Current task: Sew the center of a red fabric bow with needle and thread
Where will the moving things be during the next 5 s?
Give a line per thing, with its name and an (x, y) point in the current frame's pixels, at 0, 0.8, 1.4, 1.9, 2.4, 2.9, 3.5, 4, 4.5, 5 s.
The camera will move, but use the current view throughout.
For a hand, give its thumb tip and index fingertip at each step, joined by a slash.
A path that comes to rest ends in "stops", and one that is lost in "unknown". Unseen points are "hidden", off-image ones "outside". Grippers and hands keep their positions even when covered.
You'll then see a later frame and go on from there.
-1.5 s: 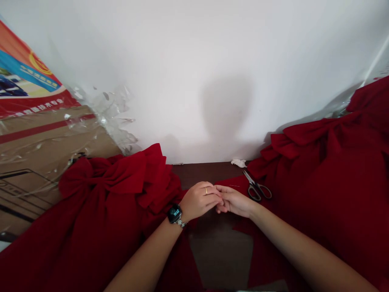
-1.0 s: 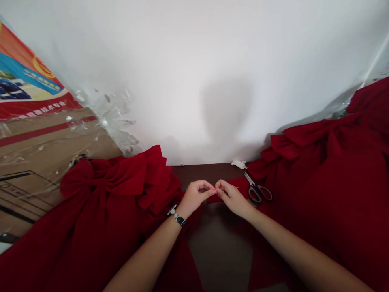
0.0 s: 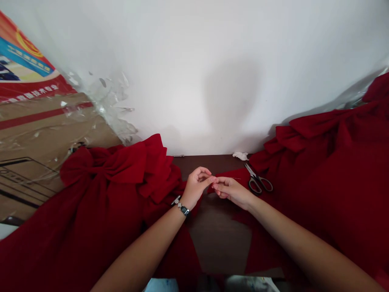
left hand: (216, 177)/(210, 175) (213, 183)/(216, 186) (216, 181)/(212, 177) (211, 177)/(210, 172) (213, 178)/(209, 173) (214, 179)/(209, 173) (215, 179)/(208, 172) (215, 184)/(209, 173) (212, 184)/(212, 172) (211, 183)/(212, 171)
right hand: (212, 185)/(214, 188) (216, 181)/(218, 184) (218, 182)/(215, 185) (220, 181)/(213, 178) (220, 182)/(210, 178) (220, 180)/(214, 176) (220, 179)/(217, 176) (215, 183)/(217, 182) (217, 182)/(218, 179) (216, 187)/(218, 181)

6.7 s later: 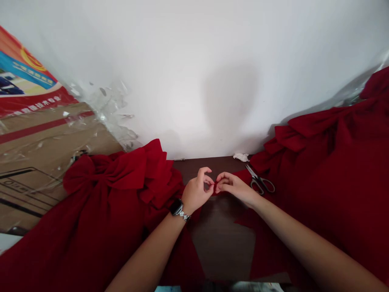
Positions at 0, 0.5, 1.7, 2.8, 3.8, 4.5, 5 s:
thin red thread: (215, 183) (215, 184) (214, 182) (216, 183) (215, 185) (217, 183) (220, 190)
left hand: (211, 186)/(211, 172) (212, 187)/(212, 173) (210, 181)/(213, 183) (216, 184)/(217, 187) (214, 187)/(214, 189) (213, 184)/(216, 183) (219, 190)/(209, 191)
right hand: (218, 186)/(219, 181) (216, 186)/(217, 187) (216, 183)/(216, 184) (216, 185)/(217, 185) (217, 186)/(218, 188) (215, 185)/(221, 188) (218, 188)/(214, 189)

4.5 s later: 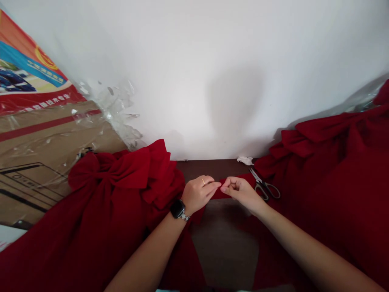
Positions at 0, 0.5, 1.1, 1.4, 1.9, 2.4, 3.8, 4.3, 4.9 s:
thin red thread: (221, 186) (224, 193) (222, 187) (222, 185) (220, 184) (218, 183) (218, 181) (221, 184) (222, 183)
left hand: (216, 186)/(220, 185) (224, 193)/(213, 193) (226, 199)/(227, 201) (222, 185)/(217, 186) (220, 182)/(212, 182) (219, 182)/(212, 181) (217, 181)/(210, 176) (219, 184)/(210, 176) (221, 185)/(212, 172)
right hand: (219, 188)/(225, 191) (223, 191)/(218, 192) (223, 185)/(224, 190) (222, 182)/(223, 187) (222, 184)/(222, 186) (222, 187)/(220, 187) (225, 185)/(220, 183) (221, 188)/(225, 185) (222, 184)/(224, 187)

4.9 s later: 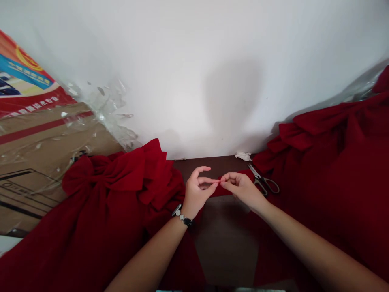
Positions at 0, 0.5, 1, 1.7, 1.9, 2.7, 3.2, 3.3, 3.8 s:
left hand: (218, 183)/(209, 170) (219, 184)/(210, 168) (219, 183)/(208, 167) (214, 178)/(208, 169) (213, 177)/(209, 171) (217, 184)/(220, 183) (217, 186)/(220, 185) stops

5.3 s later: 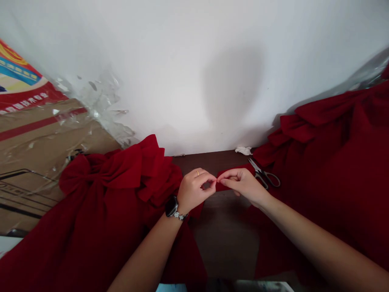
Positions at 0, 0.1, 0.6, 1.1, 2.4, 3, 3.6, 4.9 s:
sewing needle: (218, 179) (218, 179) (218, 178) (217, 179) (220, 179) (234, 164) (235, 169) (225, 180)
thin red thread: (216, 180) (216, 180) (217, 180) (217, 180) (217, 180) (222, 174) (211, 164) (223, 182)
left hand: (213, 180)/(216, 183) (212, 180)/(216, 183) (215, 181)/(216, 182) (215, 181)/(217, 183) (211, 183)/(212, 187) (213, 189)/(209, 191) (179, 160)/(178, 162) (224, 188)/(224, 170)
right hand: (219, 180)/(216, 182) (219, 180)/(216, 182) (219, 178)/(217, 181) (219, 181)/(217, 182) (222, 179)/(222, 182) (238, 163)/(234, 166) (235, 169)/(236, 174) (225, 179)/(229, 184)

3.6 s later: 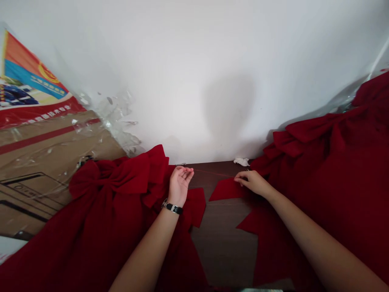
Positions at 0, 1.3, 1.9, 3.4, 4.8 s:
sewing needle: (234, 178) (226, 188) (252, 162) (278, 153) (225, 183)
thin red thread: (213, 173) (224, 190) (228, 173) (234, 167) (224, 191)
left hand: (183, 169)/(182, 170) (225, 196)/(224, 179) (206, 177)/(205, 187) (188, 167)/(193, 173) (227, 199)/(229, 197)
right hand: (234, 179)/(235, 183) (225, 187)/(229, 192) (255, 162)/(253, 162) (283, 149)/(289, 150) (224, 184)/(224, 183)

